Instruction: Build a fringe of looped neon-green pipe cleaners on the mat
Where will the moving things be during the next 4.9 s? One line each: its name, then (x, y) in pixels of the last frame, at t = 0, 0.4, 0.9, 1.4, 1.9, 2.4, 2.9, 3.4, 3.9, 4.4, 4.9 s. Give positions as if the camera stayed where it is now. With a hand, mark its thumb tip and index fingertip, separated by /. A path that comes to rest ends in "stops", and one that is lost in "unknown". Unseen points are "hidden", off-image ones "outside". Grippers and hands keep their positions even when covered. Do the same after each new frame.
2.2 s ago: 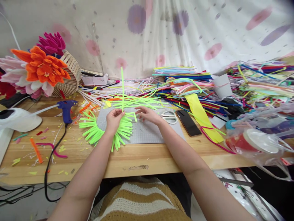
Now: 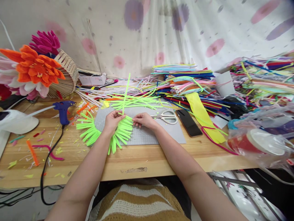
right hand: (131, 120)/(133, 122) (131, 118)/(132, 121) (129, 121)/(129, 122) (127, 120)/(128, 122) (127, 122)/(129, 124) (130, 120)/(129, 122) (128, 119)/(129, 120) (132, 117)/(127, 115) (131, 117)/(129, 117) (130, 117)/(129, 116) (128, 114)/(131, 114)

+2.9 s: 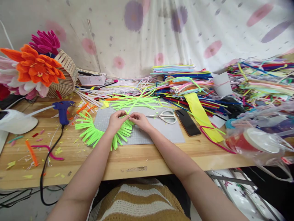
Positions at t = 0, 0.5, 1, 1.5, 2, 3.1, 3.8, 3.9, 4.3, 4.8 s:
left hand: (129, 116)/(127, 116) (131, 118)/(124, 110) (130, 116)/(126, 113) (130, 117)/(126, 112) (130, 117)/(124, 109) (131, 118)/(124, 112) (130, 115)/(128, 114) (130, 115)/(129, 114) (127, 113)/(126, 114) (129, 115)/(126, 118)
right hand: (128, 119)/(129, 120) (132, 116)/(127, 114) (131, 117)/(129, 117) (130, 117)/(129, 116) (128, 113)/(131, 114) (129, 115)/(132, 118) (130, 116)/(131, 119) (131, 117)/(131, 119) (128, 117)/(129, 119) (148, 113)/(146, 113)

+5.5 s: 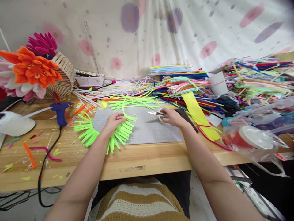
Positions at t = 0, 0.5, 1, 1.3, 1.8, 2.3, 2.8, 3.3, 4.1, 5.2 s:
neon-green looped pipe cleaner fringe: (102, 134) (102, 133) (103, 133) (103, 133) (103, 134) (103, 134) (100, 132) (94, 128) (93, 134) (99, 132)
white-handled scissors: (159, 115) (134, 118) (132, 118) (132, 118) (133, 118) (145, 113) (159, 116) stops
left hand: (128, 119)/(124, 116) (128, 120)/(125, 117) (130, 121)/(127, 119) (130, 121)/(127, 119) (131, 122)/(128, 120) (130, 120)/(127, 117) (124, 115)/(121, 116) (118, 122)/(116, 120) (121, 116)/(119, 117) (125, 116)/(123, 110)
right hand: (162, 118)/(160, 113) (137, 123)/(137, 114) (133, 123)/(134, 114) (132, 122)/(135, 116) (133, 123)/(136, 118) (144, 115)/(147, 112) (164, 119)/(162, 113) (148, 106)/(148, 104) unknown

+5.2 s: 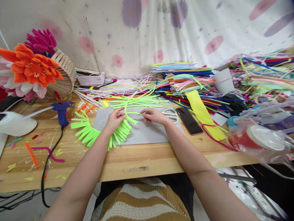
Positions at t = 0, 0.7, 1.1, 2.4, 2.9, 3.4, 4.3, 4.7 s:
neon-green pipe cleaner: (146, 115) (150, 121) (151, 123) (154, 127) (155, 127) (153, 126) stops
left hand: (128, 116)/(126, 109) (130, 116)/(127, 113) (129, 117)/(127, 115) (127, 115)/(127, 116) (129, 118)/(125, 112) (131, 118)/(129, 115) stops
right hand: (143, 115)/(140, 115) (130, 116)/(130, 118) (132, 117)/(130, 118) (131, 116)/(131, 118) (136, 114)/(135, 115) (132, 116)/(131, 117) stops

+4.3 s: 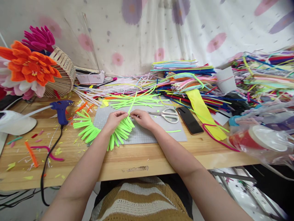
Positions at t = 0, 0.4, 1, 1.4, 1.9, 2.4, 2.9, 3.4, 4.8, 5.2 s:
left hand: (130, 115)/(128, 114) (129, 116)/(128, 115) (128, 116)/(127, 119) (130, 117)/(128, 118) (128, 116)/(127, 118) (129, 117)/(127, 115) (128, 117)/(128, 118) (131, 116)/(129, 117) (132, 118)/(132, 119) (126, 112)/(124, 114)

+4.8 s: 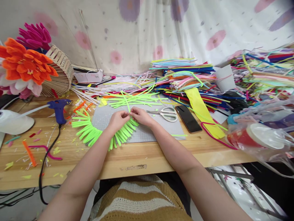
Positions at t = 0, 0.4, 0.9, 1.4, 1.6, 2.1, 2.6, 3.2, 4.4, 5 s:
neon-green pipe cleaner: (154, 128) (150, 119) (149, 118) (148, 118) (146, 116) (142, 116) (147, 121) (126, 106) (113, 110) (113, 109)
left hand: (131, 117)/(131, 118) (125, 111)/(122, 113) (121, 110)/(120, 110) (124, 110)/(122, 111) (125, 112)/(125, 113) (121, 110)/(119, 111) (123, 110)/(121, 111) (131, 116)/(125, 110) (124, 109)/(120, 110) (123, 108)/(120, 110)
right hand: (130, 114)/(131, 116) (132, 113)/(132, 116) (134, 113)/(133, 115) (134, 112)/(134, 113) (136, 111)/(136, 112) (143, 114)/(139, 111) (142, 114)/(138, 109) (135, 115)/(134, 115) (130, 112)/(132, 115) (132, 113)/(133, 116)

